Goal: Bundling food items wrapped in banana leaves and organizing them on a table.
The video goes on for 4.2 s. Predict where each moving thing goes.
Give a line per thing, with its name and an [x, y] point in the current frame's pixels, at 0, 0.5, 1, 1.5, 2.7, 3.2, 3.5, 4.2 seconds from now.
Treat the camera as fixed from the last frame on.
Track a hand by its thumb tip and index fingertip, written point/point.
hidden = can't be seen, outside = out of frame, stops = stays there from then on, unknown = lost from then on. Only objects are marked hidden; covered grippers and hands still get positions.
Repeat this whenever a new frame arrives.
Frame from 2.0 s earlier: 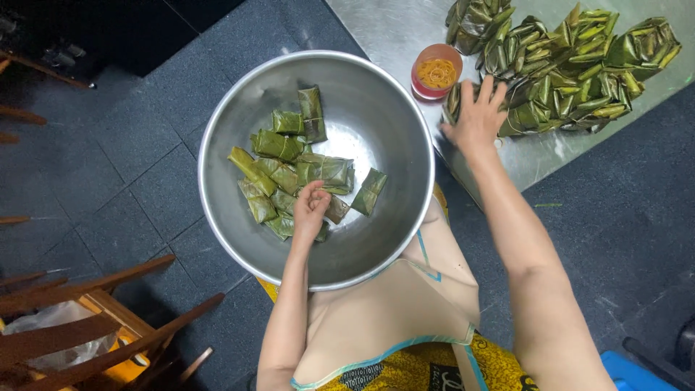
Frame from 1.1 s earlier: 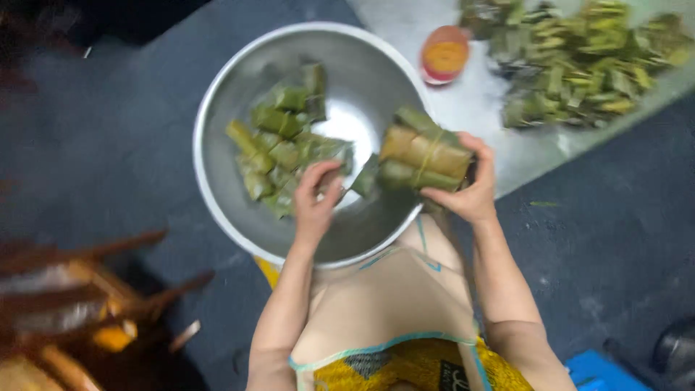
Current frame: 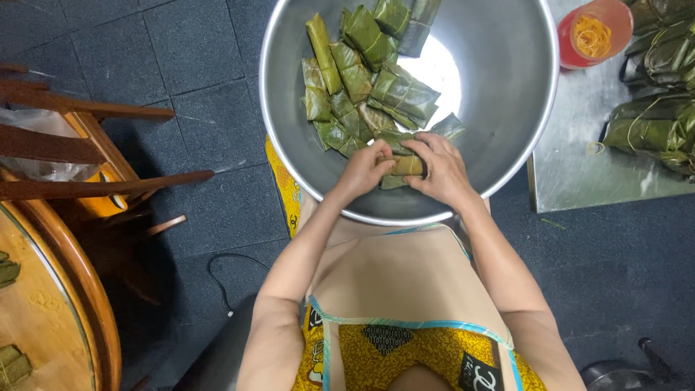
banded bundle of banana-leaf packets: [402, 161] [413, 154] [415, 153] [398, 163] [409, 162] stops
yellow-brown leaf packet: [406, 165] [421, 156] [420, 155] [401, 159] [466, 83] [470, 95] [465, 95] [450, 109]
left hand: [393, 163]/[390, 156] [412, 164]/[407, 149] [415, 161]/[411, 148] [392, 156]/[398, 146] [420, 81]/[409, 76] [394, 101]/[393, 103] [403, 117]/[396, 106] [400, 111]/[408, 84]
right hand: [406, 183]/[402, 144] [418, 174]/[431, 175] [421, 171]/[427, 172] [415, 174]/[418, 177] [480, 89]/[481, 83] [475, 119]/[481, 97] [468, 124]/[478, 98] [437, 125]/[451, 88]

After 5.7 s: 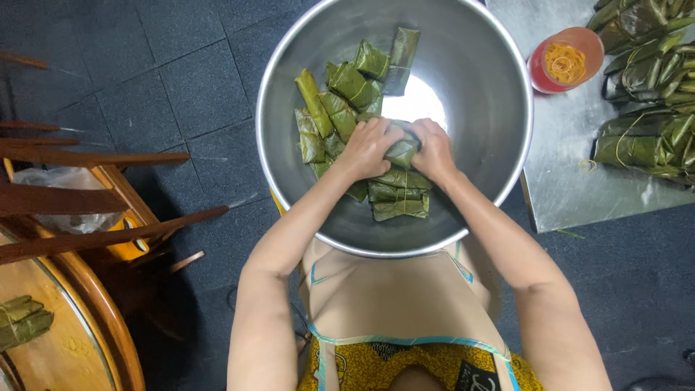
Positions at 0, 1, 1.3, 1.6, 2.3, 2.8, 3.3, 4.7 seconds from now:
thick bundle of green leaf packets: [400, 144] [388, 143] [379, 141] [381, 141] [386, 129] [399, 127] stops
flat green leaf packet: hidden hidden hidden hidden hidden [359, 147] [359, 147] [398, 157]
small banded green leaf parcel: [352, 85] [352, 85] [352, 85] [352, 85] [389, 83] [390, 88] [395, 95] [421, 87]
left hand: [386, 165]/[400, 137] [371, 159]/[397, 138] [352, 121]/[344, 110] [365, 122]/[355, 112] [378, 113]/[354, 109] [407, 124]/[382, 112] [359, 181]/[356, 160] [383, 171]/[382, 146]
right hand: [399, 147]/[400, 130] [392, 125]/[411, 102] [401, 106]/[414, 109] [397, 103]/[403, 109] [415, 100]/[416, 82] [424, 96]/[423, 80] [405, 94]/[410, 69] [407, 147]/[404, 136]

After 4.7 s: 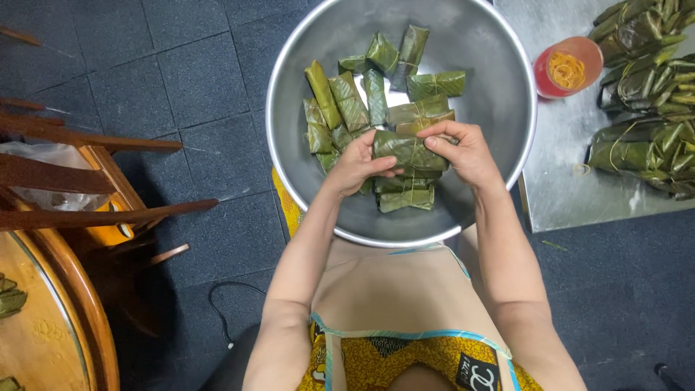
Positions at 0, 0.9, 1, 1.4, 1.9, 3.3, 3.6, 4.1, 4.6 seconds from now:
flat green leaf packet: [409, 151] [412, 144] [413, 150] [402, 145] [398, 151] [390, 175] [392, 179] [405, 185] [403, 177]
left hand: [398, 161]/[398, 138] [403, 150]/[401, 137] [412, 154]/[408, 136] [396, 159]/[391, 130] [392, 161]/[397, 146] [353, 152]/[364, 154] [361, 152]/[371, 155] [383, 156]/[397, 165] [387, 163]/[393, 170]
right hand: [423, 139]/[420, 129] [433, 138]/[436, 137] [417, 151]/[419, 148] [405, 155]/[410, 158] [405, 158]/[406, 159] [423, 205]/[436, 206] [428, 214]/[441, 217] [406, 178]/[416, 180] [406, 175]/[410, 168]

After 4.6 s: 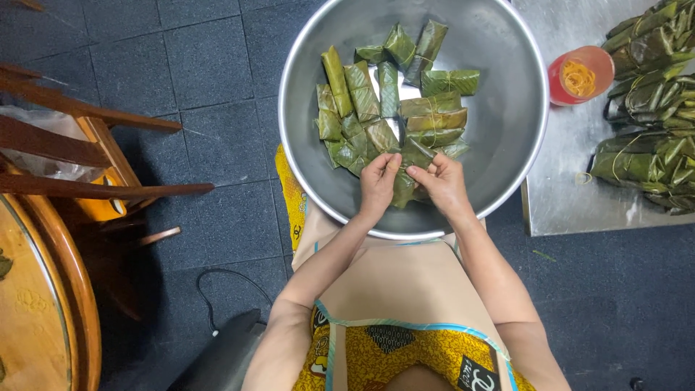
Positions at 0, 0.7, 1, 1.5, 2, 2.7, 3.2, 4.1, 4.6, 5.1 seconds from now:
flat green leaf packet: [409, 173] [415, 178] [416, 178] [415, 180] [421, 200] [486, 153] [510, 139] [483, 140] [492, 125] [481, 89]
left hand: [397, 156]/[402, 163] [407, 159]/[413, 168] [404, 158]/[413, 170] [404, 163]/[405, 179] [415, 191]/[422, 190] [430, 132]/[438, 126] [449, 118]/[438, 92] [428, 127]/[422, 127] [429, 122]/[425, 125] [422, 115]/[416, 123]
right hand: [413, 170]/[417, 163] [422, 184]/[423, 172] [421, 180]/[424, 169] [418, 188]/[422, 172] [423, 204]/[426, 185] [491, 159]/[503, 149] [513, 148]/[523, 141] [496, 145]/[499, 144] [501, 128]/[516, 119] [476, 117]/[477, 96]

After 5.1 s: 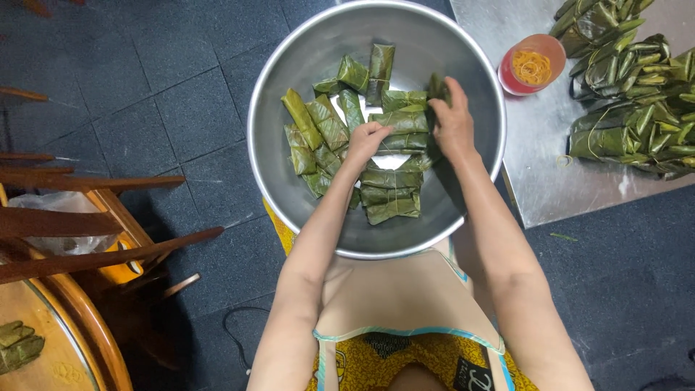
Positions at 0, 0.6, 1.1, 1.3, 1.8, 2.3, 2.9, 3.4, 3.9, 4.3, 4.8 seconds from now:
thick bundle of green leaf packets: [401, 131] [395, 131] [387, 132] [388, 134] [396, 137] stops
flat green leaf packet: [438, 93] [429, 88] [416, 129] [415, 135] [410, 112] [405, 110] [413, 114] [398, 116] hidden hidden hidden
left hand: [390, 128]/[387, 136] [389, 128]/[386, 134] [392, 128]/[389, 132] [388, 126]/[386, 128] [388, 139]/[387, 135] [379, 133]/[377, 131] [385, 135]/[383, 131] [381, 139]/[378, 135] [381, 137]/[378, 140] stops
right hand: [440, 120]/[434, 101] [402, 139]/[423, 113] [420, 144]/[443, 130] [421, 140]/[436, 123] [421, 106]/[426, 101] [423, 101]/[427, 103] [438, 98]/[441, 105] [417, 97]/[421, 100] [439, 109]/[414, 85] [409, 117]/[399, 112] [400, 119]/[415, 120]

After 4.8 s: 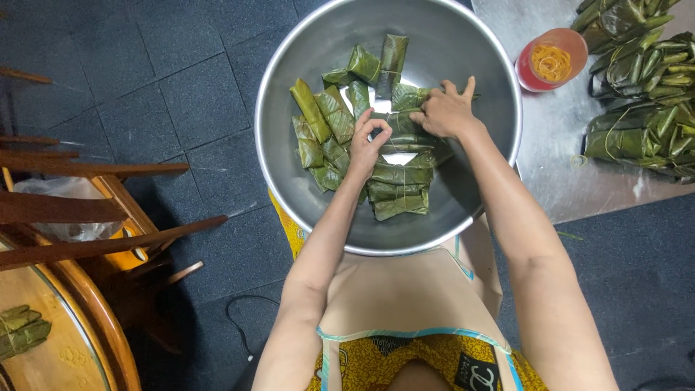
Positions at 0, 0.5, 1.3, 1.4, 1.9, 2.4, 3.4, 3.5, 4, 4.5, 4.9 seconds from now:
thick bundle of green leaf packets: [405, 133] [399, 132] [406, 130] [405, 129] [407, 132] [400, 132] [398, 132] [394, 130] [358, 140] [371, 137] [389, 142]
flat green leaf packet: hidden hidden hidden [436, 102] [440, 115] [440, 115] [440, 115] [440, 115] [440, 115] [440, 115] [439, 123]
left hand: [391, 129]/[387, 126] [396, 130]/[394, 127] [395, 135]/[393, 132] [394, 134]/[393, 132] [397, 131]/[397, 131] [390, 133]/[388, 133] [382, 110]/[378, 104] [374, 113]/[371, 103] [332, 132]/[357, 117] [343, 132]/[327, 116] [373, 139]/[376, 127]
right hand: [411, 115]/[426, 116] [418, 117]/[416, 119] [415, 108]/[428, 102] [420, 112]/[441, 127] [417, 139]/[433, 125] [410, 146]/[418, 127] [411, 119]/[429, 115] [412, 116]/[429, 109] [355, 187]/[382, 119] [402, 133]/[400, 109] [447, 128]/[460, 124]

